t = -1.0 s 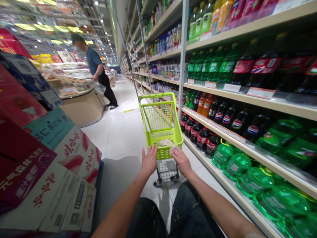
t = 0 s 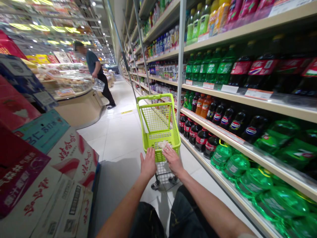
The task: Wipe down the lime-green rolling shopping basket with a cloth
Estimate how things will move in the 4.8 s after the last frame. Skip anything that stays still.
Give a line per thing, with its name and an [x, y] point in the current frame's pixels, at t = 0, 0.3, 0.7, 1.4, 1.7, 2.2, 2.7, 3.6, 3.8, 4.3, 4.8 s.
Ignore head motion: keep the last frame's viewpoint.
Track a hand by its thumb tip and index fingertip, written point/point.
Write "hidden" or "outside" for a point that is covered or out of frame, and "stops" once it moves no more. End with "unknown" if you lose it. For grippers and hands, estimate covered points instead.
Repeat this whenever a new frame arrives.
lime-green rolling shopping basket: [159, 132] [158, 133] [158, 133] [160, 132] [160, 132] [160, 133] [160, 133] [155, 133] [151, 135] [149, 137] [150, 139]
small white cloth: [166, 147] [173, 145] [171, 145] [167, 145] [158, 149] [158, 149] [165, 147] [183, 141] [171, 149] [173, 144] [160, 141]
right hand: [171, 155]/[164, 151] [173, 154]/[166, 149] [171, 152]/[165, 148] [170, 153]/[163, 149] [164, 155]/[157, 152] [166, 157]/[157, 153] [170, 156]/[162, 152] [185, 149]/[177, 145] [174, 156]/[166, 150] [177, 151]/[170, 144] [166, 148]/[158, 143]

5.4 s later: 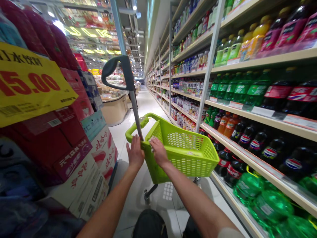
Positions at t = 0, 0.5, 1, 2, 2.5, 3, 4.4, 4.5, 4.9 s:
small white cloth: [152, 141] [161, 145] [173, 151] [198, 154] [208, 177] [204, 161] [178, 157] [175, 169] [165, 165]
left hand: [141, 151]/[142, 138] [144, 150]/[144, 139] [162, 156]/[163, 148] [171, 163]/[175, 152] [173, 163]/[176, 152] [173, 163]/[176, 153] [155, 159]/[160, 147] [154, 159]/[159, 147] [142, 161]/[143, 148]
right hand: [153, 148]/[147, 142] [165, 151]/[159, 146] [179, 158]/[173, 152] [205, 166]/[197, 158] [214, 183]/[205, 173] [211, 177]/[202, 167] [181, 167]/[174, 163] [178, 172]/[172, 168] [167, 167]/[161, 164]

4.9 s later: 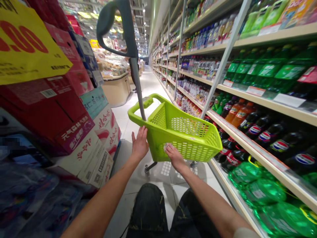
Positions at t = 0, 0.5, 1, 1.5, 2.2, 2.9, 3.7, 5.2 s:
small white cloth: [167, 147] [152, 143] [160, 133] [180, 133] [192, 150] [203, 157] [207, 141] [196, 138]
left hand: [144, 142]/[146, 129] [143, 143]/[146, 131] [144, 141]/[148, 129] [164, 141]/[170, 132] [175, 145]/[182, 137] [188, 149]/[195, 143] [182, 145]/[186, 137] [177, 146]/[180, 136]
right hand: [169, 149]/[163, 146] [152, 143]/[148, 141] [161, 142]/[156, 138] [181, 147]/[175, 141] [195, 157]/[188, 151] [209, 161]/[200, 154] [209, 148]/[203, 139] [204, 149]/[196, 141]

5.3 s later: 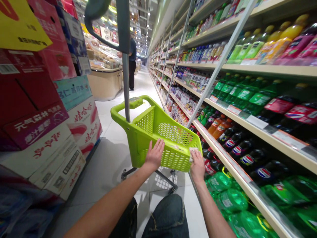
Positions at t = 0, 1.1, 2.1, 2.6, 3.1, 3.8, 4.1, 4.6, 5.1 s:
small white cloth: [193, 153] [179, 144] [167, 139] [157, 134] [151, 130] [168, 139] [175, 141] [185, 146] [192, 148]
left hand: [160, 154]/[165, 143] [159, 151]/[164, 140] [149, 146]/[154, 135] [133, 137]/[135, 124] [131, 137]/[134, 122] [156, 146]/[160, 138] [159, 149]/[164, 140] [169, 153]/[174, 145] [171, 154]/[176, 147]
right hand: [193, 160]/[188, 149] [182, 154]/[177, 144] [171, 150]/[165, 141] [158, 144]/[153, 135] [153, 140]/[147, 131] [172, 148]/[167, 140] [178, 151]/[174, 143] [189, 157]/[183, 149] [193, 159]/[188, 151]

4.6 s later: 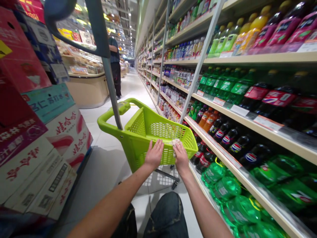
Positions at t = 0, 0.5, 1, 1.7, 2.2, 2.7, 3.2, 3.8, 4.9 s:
small white cloth: [176, 143] [183, 144] [186, 164] [177, 147] [167, 152] [155, 156] [142, 146] [120, 138] [142, 132]
left hand: [159, 153]/[164, 144] [162, 154]/[166, 146] [157, 158]/[163, 149] [156, 159]/[162, 150] [146, 158]/[153, 148] [137, 159]/[143, 148] [122, 160]/[130, 147] [109, 159]/[115, 142] [118, 137]/[122, 126]
right hand: [181, 154]/[174, 147] [185, 155]/[179, 148] [191, 169]/[185, 160] [180, 161]/[174, 153] [168, 161]/[161, 154] [157, 161]/[150, 155] [145, 155]/[138, 150] [122, 151]/[116, 147] [144, 142]/[137, 135]

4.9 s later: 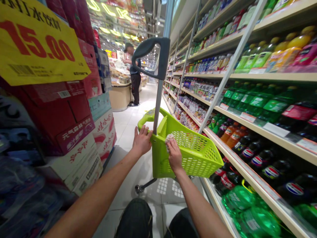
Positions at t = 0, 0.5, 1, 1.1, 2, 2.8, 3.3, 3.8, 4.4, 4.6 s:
lime-green rolling shopping basket: [179, 146] [186, 147] [188, 146] [187, 145] [181, 141] stops
small white cloth: [169, 139] [173, 110] [175, 128] [173, 138] [189, 141] [202, 144] [201, 139] [189, 134] [191, 134] [181, 136]
left hand: [150, 141]/[153, 131] [160, 147]/[166, 137] [159, 137]/[162, 133] [161, 138]/[163, 134] [174, 146]/[175, 137] [175, 141]/[175, 132] [179, 147]/[183, 138] [176, 148]/[181, 139] [193, 148]/[200, 139] [175, 139]/[182, 135]
right hand: [171, 148]/[165, 141] [174, 123]/[168, 117] [176, 138]/[171, 131] [176, 144]/[171, 138] [193, 150]/[184, 142] [204, 149]/[197, 140] [204, 145]/[198, 138] [193, 145]/[186, 137] [202, 141]/[208, 129] [205, 143]/[207, 133]

